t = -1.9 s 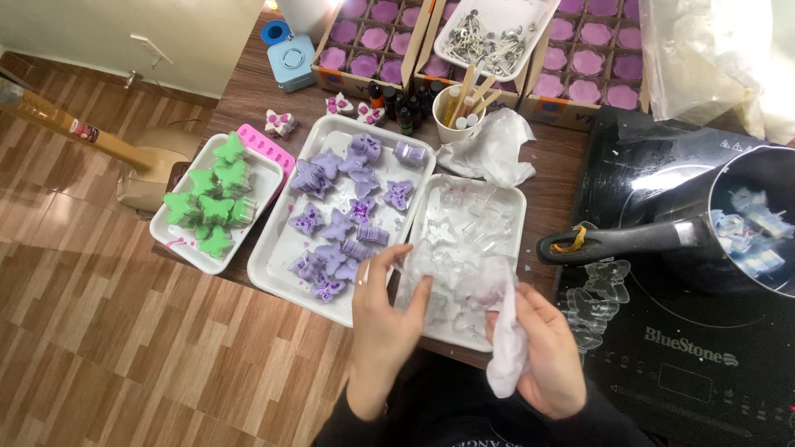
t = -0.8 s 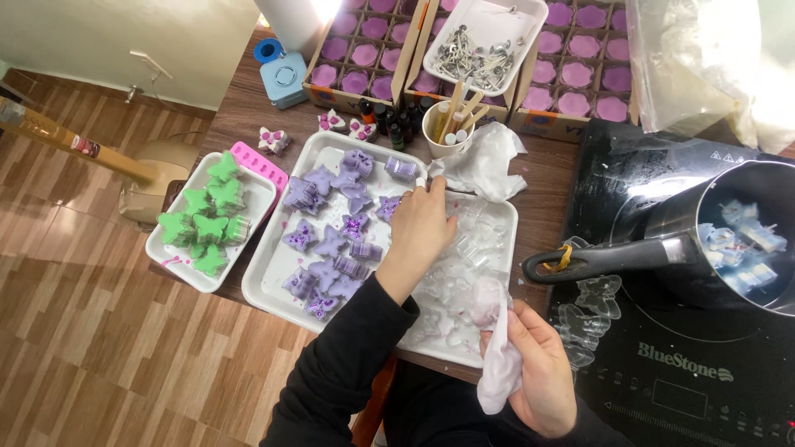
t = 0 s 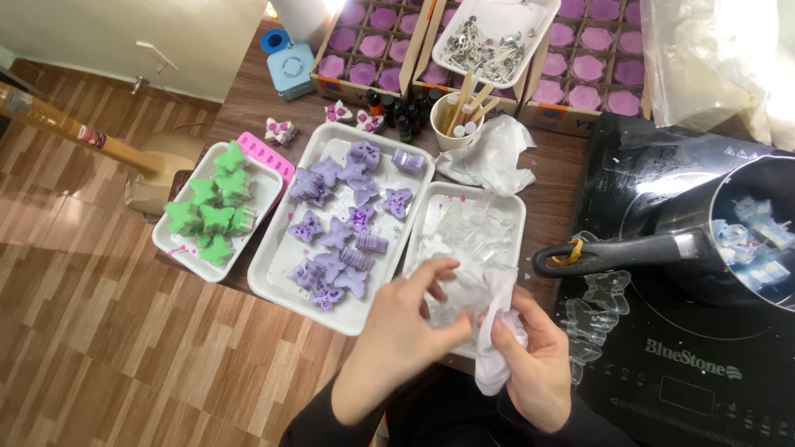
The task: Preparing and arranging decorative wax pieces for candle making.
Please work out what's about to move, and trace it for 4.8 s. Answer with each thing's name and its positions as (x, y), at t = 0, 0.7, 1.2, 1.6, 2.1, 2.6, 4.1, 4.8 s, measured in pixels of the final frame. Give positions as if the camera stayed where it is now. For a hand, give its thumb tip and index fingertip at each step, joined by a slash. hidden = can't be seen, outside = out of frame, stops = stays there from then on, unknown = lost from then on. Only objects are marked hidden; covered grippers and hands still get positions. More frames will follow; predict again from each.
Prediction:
white tissue: (497, 333) (506, 333) (503, 330) (512, 322) (508, 320) (502, 318) (492, 336) (486, 351)
clear plastic butterfly mold: (461, 298) (484, 314) (484, 312) (473, 318) (484, 309) (480, 326) (464, 333) (458, 348)
left hand: (473, 319)/(456, 263) (483, 343)/(471, 285) (479, 334)/(470, 285) (484, 342)/(470, 285) (471, 331)/(467, 290) (498, 357)/(474, 300) (469, 362)/(463, 310) (461, 388)/(456, 327)
right hand: (494, 326)/(493, 290) (517, 329)/(510, 298) (512, 330)/(509, 297) (530, 314)/(520, 295) (526, 315)/(515, 293) (502, 335)/(504, 293) (471, 352)/(478, 306) (465, 380)/(464, 326)

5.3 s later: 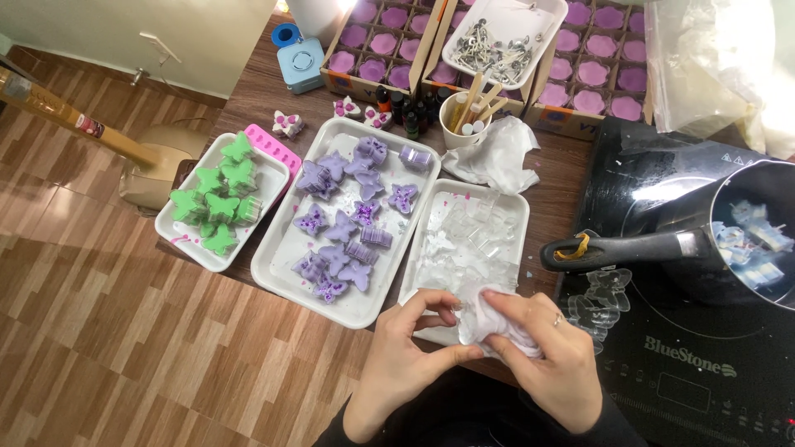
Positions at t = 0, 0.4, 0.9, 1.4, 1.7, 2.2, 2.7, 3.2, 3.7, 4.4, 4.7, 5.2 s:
white tissue: (501, 323) (489, 322) (536, 336) (543, 343) (545, 343) (545, 336) (504, 337) (525, 317) (520, 333) (503, 341) (511, 334) (513, 343)
clear plastic butterfly mold: hidden hidden hidden hidden (483, 208) (469, 220) (477, 294) (491, 311) (512, 322) (486, 320) (488, 322) (498, 329)
left hand: (481, 352)/(458, 303) (468, 351)/(452, 301) (445, 261)/(424, 228) (479, 240)/(463, 203) (502, 227)/(478, 211) (475, 228)/(462, 207) (472, 314)/(460, 286) (518, 345)/(468, 281) (531, 362)/(500, 311) (482, 342)/(482, 294) (480, 338)/(480, 306) (486, 334)/(488, 302)
right hand: (487, 341)/(490, 292) (490, 339)/(484, 301) (552, 317)/(551, 300) (554, 307)/(527, 293) (555, 309)/(531, 295) (561, 299)/(534, 283) (521, 314)/(515, 281) (541, 317)/(537, 293) (539, 329)/(528, 310) (522, 326)/(502, 297) (518, 329)/(513, 317) (536, 325)/(519, 296)

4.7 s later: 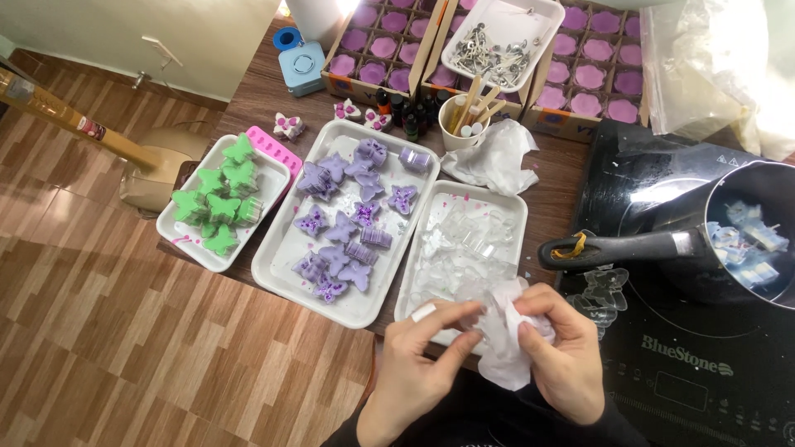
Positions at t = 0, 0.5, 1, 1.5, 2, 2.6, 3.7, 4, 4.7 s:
clear plastic butterfly mold: (487, 320) (497, 328) (489, 313) (496, 314) (492, 317) (444, 277) hidden hidden hidden
clear plastic butterfly mold: hidden hidden hidden hidden hidden hidden hidden (507, 227) (469, 295)
left hand: (479, 336)/(479, 304) (484, 331)/(487, 301) (495, 342)/(482, 290) (504, 347)/(486, 298) (495, 341)/(481, 311) (432, 290)/(431, 265) (501, 250)/(504, 220) (498, 248)/(504, 224) (465, 329)/(461, 269)
right hand: (517, 328)/(512, 316) (534, 324)/(518, 296) (524, 328)/(521, 309) (525, 325)/(510, 301) (517, 330)/(512, 300) (508, 310)/(500, 300) (530, 315)/(520, 302) (537, 313)/(524, 301) (509, 322)/(508, 289)

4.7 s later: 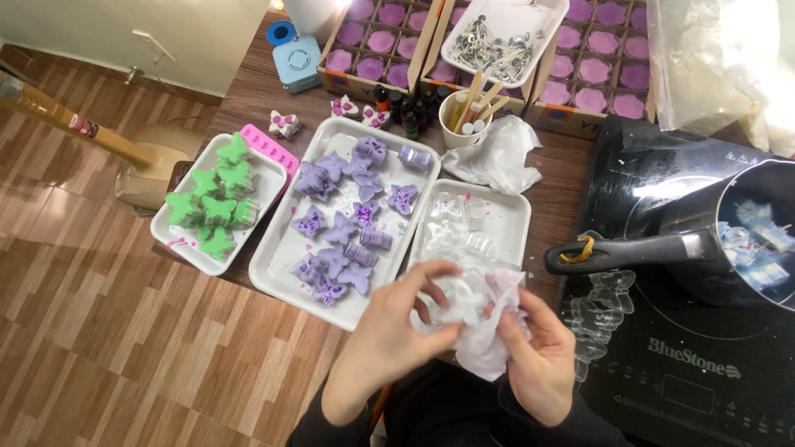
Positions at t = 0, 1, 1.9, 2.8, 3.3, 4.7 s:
white tissue: (492, 325) (482, 320) (489, 333) (486, 330) (468, 342) (493, 142)
clear plastic butterfly mold: (463, 297) (463, 320) (469, 319) (462, 317) (454, 313) (463, 270)
left hand: (459, 331)/(455, 270) (491, 363)/(467, 289) (470, 358)/(465, 285) (459, 341)/(453, 287) (444, 322)/(441, 296) (473, 286)/(454, 261)
right hand: (504, 322)/(503, 288) (491, 328)/(494, 291) (502, 339)/(505, 325) (481, 341)/(477, 313) (482, 330)/(462, 292) (519, 149)/(491, 143)

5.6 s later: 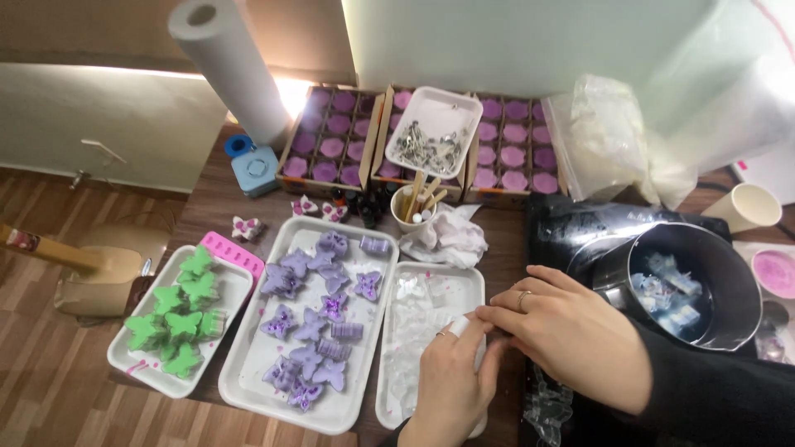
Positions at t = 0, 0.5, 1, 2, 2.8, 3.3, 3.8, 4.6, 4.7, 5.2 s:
black saucepan: (677, 288) (677, 288) (698, 277) (690, 272) (690, 272) (690, 272) hidden hidden hidden hidden
bunch of clear plastic butterfly molds: (548, 407) (548, 407) (548, 407) (539, 375) (438, 317) (421, 340) hidden hidden hidden hidden
plain purple wax butterfly: (333, 350) (333, 350) (333, 350) (333, 350) (333, 350) (333, 350) (333, 350) (328, 334) stops
speckled purple wax butterfly: (347, 332) (347, 332) (347, 332) (347, 332) (347, 332) (347, 332) (347, 332) (340, 312) (342, 311) (353, 311)
left hand: (503, 344)/(495, 324) (499, 345)/(478, 300) outside/(534, 344) outside/(524, 359) (446, 337)/(410, 288) (416, 392)/(381, 354) (377, 375)/(352, 348) (336, 342)/(314, 321) (334, 342)/(312, 321) (334, 345)/(303, 316)
right hand: (509, 344)/(481, 310) (524, 285)/(485, 246) (518, 286)/(502, 245) (553, 339)/(548, 321) (470, 302)/(466, 289) (469, 359)/(458, 320) (399, 356)/(393, 326) (351, 322)/(348, 296) (356, 318)/(357, 302) (360, 329)/(345, 287)

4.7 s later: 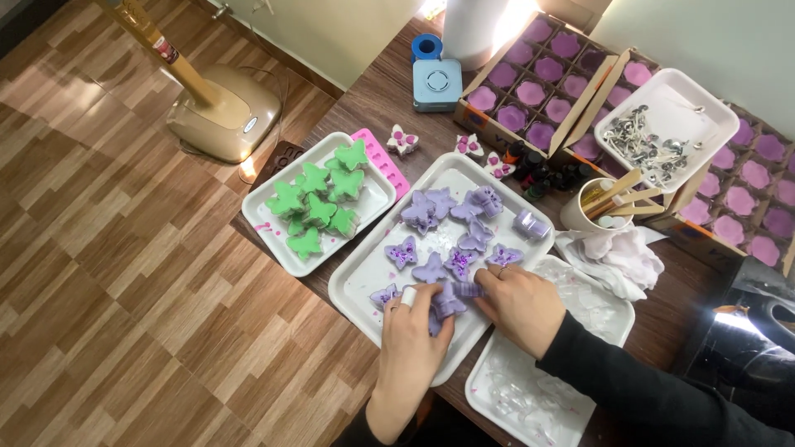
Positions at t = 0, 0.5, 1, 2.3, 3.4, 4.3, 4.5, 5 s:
plain purple wax butterfly: (446, 302) (449, 304) (437, 251) (402, 191) (350, 217) stops
speckled purple wax butterfly: (468, 288) (476, 291) (484, 231) (449, 172) (364, 200) stops
left hand: (450, 317)/(436, 285) (455, 324)/(437, 280) (436, 265)/(427, 232) (414, 196)/(390, 192) (407, 327)/(378, 278) (410, 339)/(393, 283) (415, 346)/(395, 287) (414, 324)/(382, 279)
right hand: (478, 301)/(485, 285) (474, 313)/(476, 262) (486, 248)/(485, 207) (440, 181)/(456, 159) (388, 254)/(382, 231) (402, 258)/(377, 228) (410, 272)/(383, 248) (396, 280)/(382, 245)

